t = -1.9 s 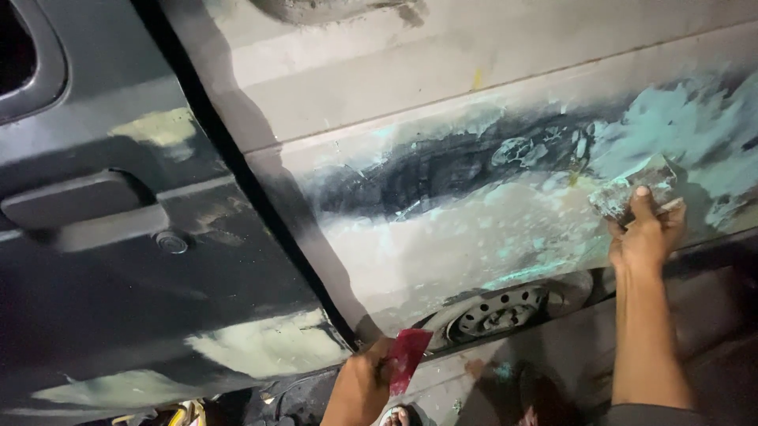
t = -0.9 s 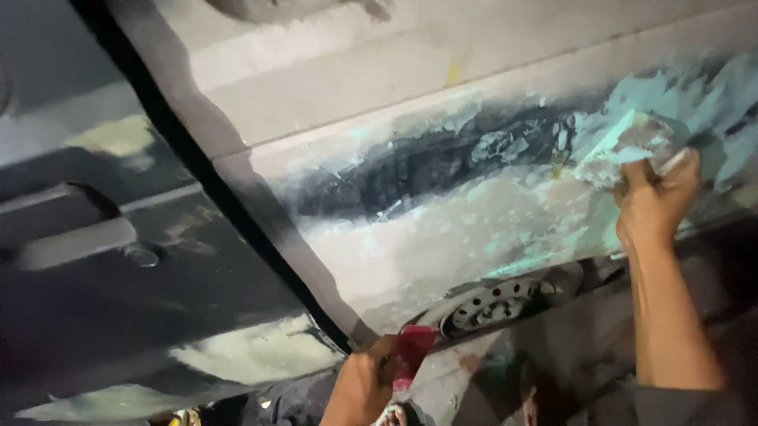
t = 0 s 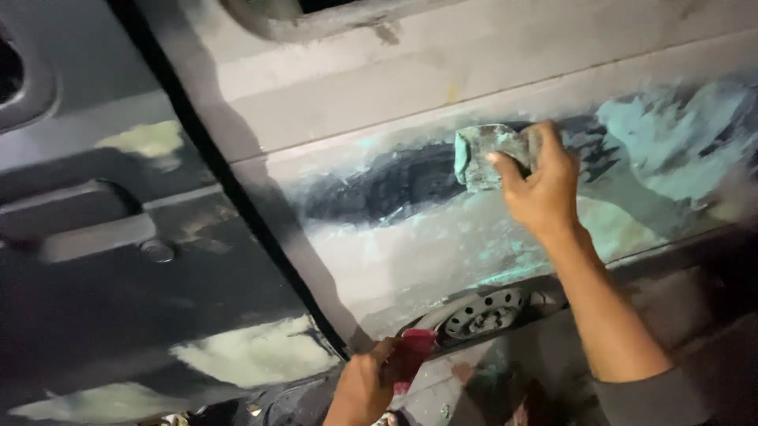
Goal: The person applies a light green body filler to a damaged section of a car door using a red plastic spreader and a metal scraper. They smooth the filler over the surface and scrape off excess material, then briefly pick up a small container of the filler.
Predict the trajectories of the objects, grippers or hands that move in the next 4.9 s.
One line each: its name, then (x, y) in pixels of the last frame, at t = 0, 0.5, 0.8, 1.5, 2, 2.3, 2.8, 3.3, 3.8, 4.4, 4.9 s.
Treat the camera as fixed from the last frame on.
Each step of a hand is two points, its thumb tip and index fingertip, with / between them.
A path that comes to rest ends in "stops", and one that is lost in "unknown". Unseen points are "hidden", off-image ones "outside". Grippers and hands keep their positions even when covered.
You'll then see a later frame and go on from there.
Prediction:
red plastic spreader: (412, 356) (449, 357) (452, 363) (424, 363) (398, 365) (396, 365) (406, 366) (431, 369) (381, 347) (378, 337) (381, 337)
metal scraper: (493, 157) (351, 230) (375, 284) (612, 213) (625, 203) (635, 196) (643, 179) (611, 176) (456, 335) (458, 325) (671, 165)
left hand: (388, 375)/(399, 342) (432, 373)/(438, 353) (435, 381)/(441, 379) (402, 371)/(414, 358) (376, 374)/(393, 349) (385, 379)/(390, 348) (387, 374)/(399, 352) (424, 386)/(431, 360) (370, 355)/(372, 347) (368, 346)/(367, 345) (367, 348)/(367, 343)
right hand: (491, 153)/(525, 148) (373, 228)/(373, 227) (398, 275)/(399, 270) (616, 210)/(620, 225) (624, 199)/(642, 224) (629, 195)/(651, 206) (639, 179)/(668, 184) (606, 173)/(628, 167) (461, 331)/(457, 327) (464, 334)/(466, 322) (675, 163)/(699, 173)

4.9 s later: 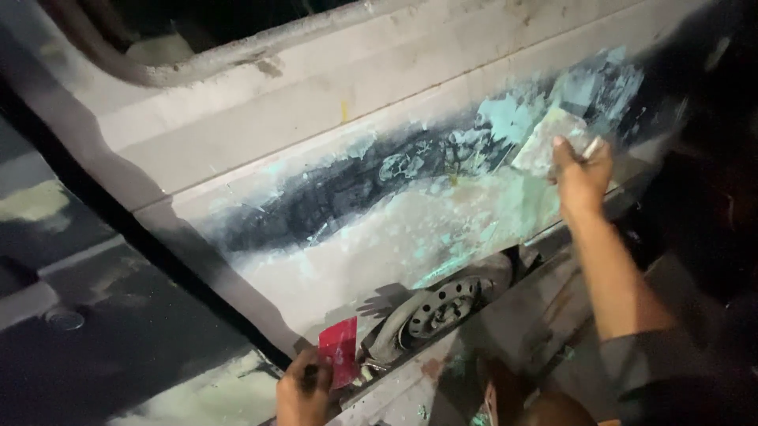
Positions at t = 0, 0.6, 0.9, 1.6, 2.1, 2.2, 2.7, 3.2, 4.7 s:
red plastic spreader: (339, 351) (326, 358) (336, 358) (359, 356) (392, 354) (387, 358) (361, 367) (368, 364) (388, 351)
metal scraper: (554, 143) (542, 124) (540, 114) (423, 139) (539, 167) (554, 158) (558, 137) (560, 133) (368, 196)
left hand: (326, 365)/(326, 361) (315, 368)/(316, 362) (321, 367)/(322, 362) (337, 374)/(350, 355) (373, 372)/(381, 340) (373, 381)/(377, 351) (344, 383)/(352, 367) (350, 376)/(359, 364) (374, 379)/(375, 365)
right hand: (556, 141)/(575, 146) (542, 120)/(562, 112) (538, 108)/(562, 106) (418, 140)/(446, 126) (542, 165)/(557, 161) (556, 156)/(569, 156) (557, 133)/(567, 131) (557, 128)/(572, 127) (365, 195)/(390, 180)

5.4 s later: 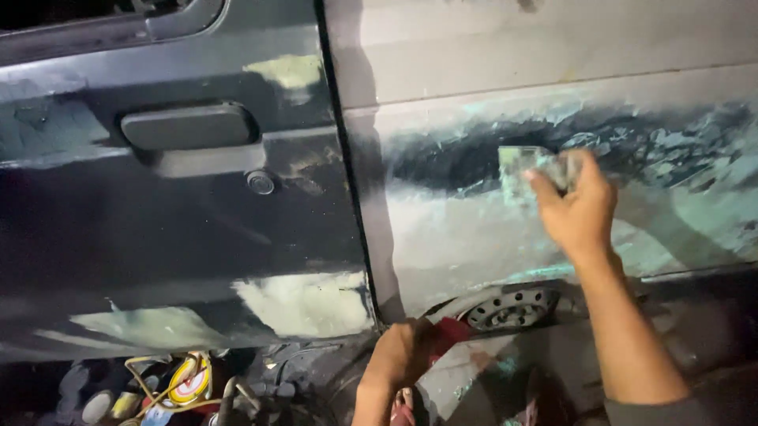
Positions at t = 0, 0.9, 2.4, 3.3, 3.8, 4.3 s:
red plastic spreader: (444, 337) (419, 350) (442, 348) (437, 296) (441, 289) (408, 276)
metal scraper: (533, 173) (638, 119) (471, 112) (502, 279) (476, 308) (502, 307)
left hand: (436, 357)/(431, 352) (396, 351)/(407, 350) (426, 356)/(428, 349) (425, 303)/(411, 317) (436, 297)/(418, 312) (405, 292)/(397, 280)
right hand: (531, 173)/(559, 168) (645, 113)/(684, 104) (463, 109)/(495, 103) (517, 300)/(519, 281) (515, 345)/(493, 325) (523, 322)/(518, 308)

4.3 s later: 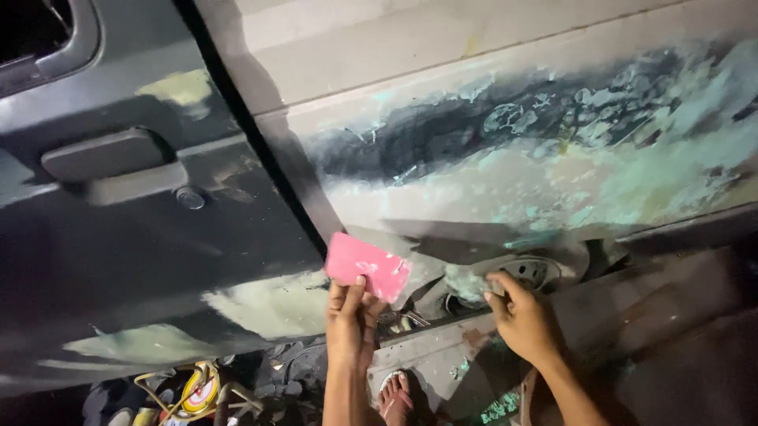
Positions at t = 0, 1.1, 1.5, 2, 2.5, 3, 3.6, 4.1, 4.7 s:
red plastic spreader: (368, 266) (417, 282) (413, 280) (411, 280) (416, 277) (418, 276) (412, 274) (417, 275) (420, 275)
metal scraper: (469, 284) (473, 277) (499, 262) (484, 277) (499, 257) (481, 268) (464, 298) (476, 268) (477, 271)
left hand: (365, 282)/(359, 271) (403, 285)/(399, 293) (401, 285)/(393, 300) (402, 286)/(404, 282) (404, 283)/(397, 295) (408, 283)/(397, 297) (401, 282)/(385, 302) (414, 285)/(394, 310) (426, 297)/(424, 288)
right hand: (489, 295)/(485, 282) (506, 290)/(497, 279) (512, 281)/(512, 273) (499, 287)/(498, 284) (508, 281)/(512, 272) (492, 295)/(492, 286) (474, 313)/(473, 302) (492, 291)/(501, 272) (496, 292)/(501, 297)

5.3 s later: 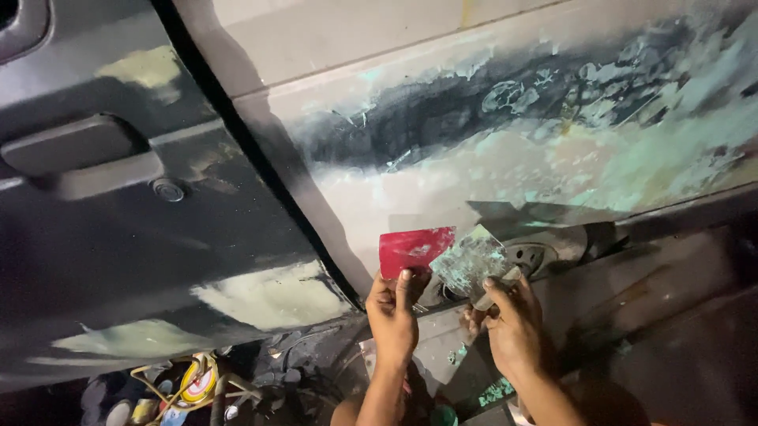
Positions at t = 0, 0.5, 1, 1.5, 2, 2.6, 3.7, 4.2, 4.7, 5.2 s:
red plastic spreader: (415, 251) (423, 260) (379, 249) (390, 253) (406, 257) (418, 259) (405, 249) (423, 259) (446, 280) (412, 248)
metal scraper: (473, 265) (473, 263) (454, 269) (448, 276) (464, 269) (481, 253) (456, 267) (465, 265) (483, 249) (473, 263)
left hand: (405, 273)/(412, 271) (419, 279)/(424, 269) (377, 274)/(381, 266) (388, 279)/(386, 264) (404, 283)/(396, 264) (409, 279)/(412, 272) (398, 275)/(407, 275) (416, 282)/(424, 278) (435, 310)/(446, 280) (404, 275)/(410, 272)
right hand: (486, 291)/(497, 287) (482, 280)/(493, 291) (467, 316)/(466, 287) (460, 297)/(454, 315) (468, 330)/(469, 290) (489, 318)/(490, 273) (468, 288)/(477, 299) (479, 299)/(475, 289) (495, 277)/(497, 281) (487, 283)/(498, 300)

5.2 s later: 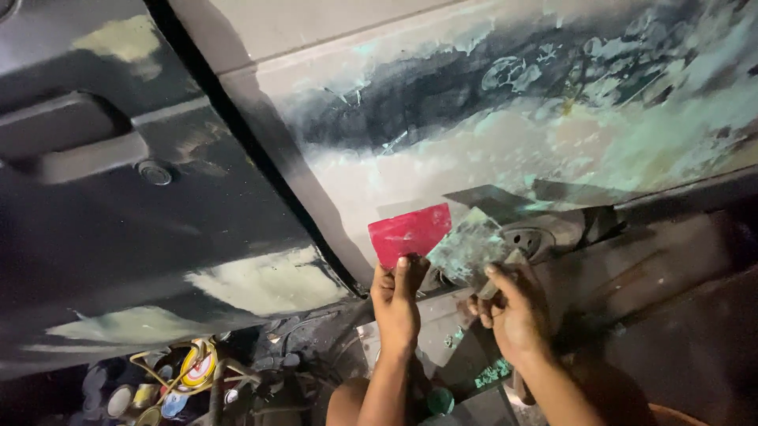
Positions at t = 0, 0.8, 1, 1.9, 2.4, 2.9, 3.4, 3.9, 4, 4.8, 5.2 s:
red plastic spreader: (410, 234) (422, 240) (395, 233) (404, 238) (413, 242) (402, 234) (403, 236) (404, 237) (404, 236) (380, 233) (380, 230)
metal scraper: (471, 248) (513, 225) (502, 234) (454, 260) (470, 250) (499, 230) (501, 230) (492, 236) (490, 237) (462, 248) (460, 248)
left hand: (402, 261)/(408, 258) (409, 262)/(417, 256) (387, 258)/(393, 258) (405, 265)/(404, 245) (410, 269)/(408, 250) (395, 263)/(394, 250) (393, 261)/(396, 264) (398, 263)/(402, 262) (397, 264)/(401, 263) (376, 259)/(384, 267) (374, 258)/(368, 244)
right hand: (486, 269)/(497, 286) (526, 252)/(525, 248) (517, 263)/(513, 257) (462, 284)/(468, 282) (478, 272)/(481, 276) (510, 264)/(502, 256) (512, 258)/(518, 250) (497, 268)/(505, 259) (495, 268)/(502, 260) (472, 275)/(482, 277) (477, 271)/(480, 280)

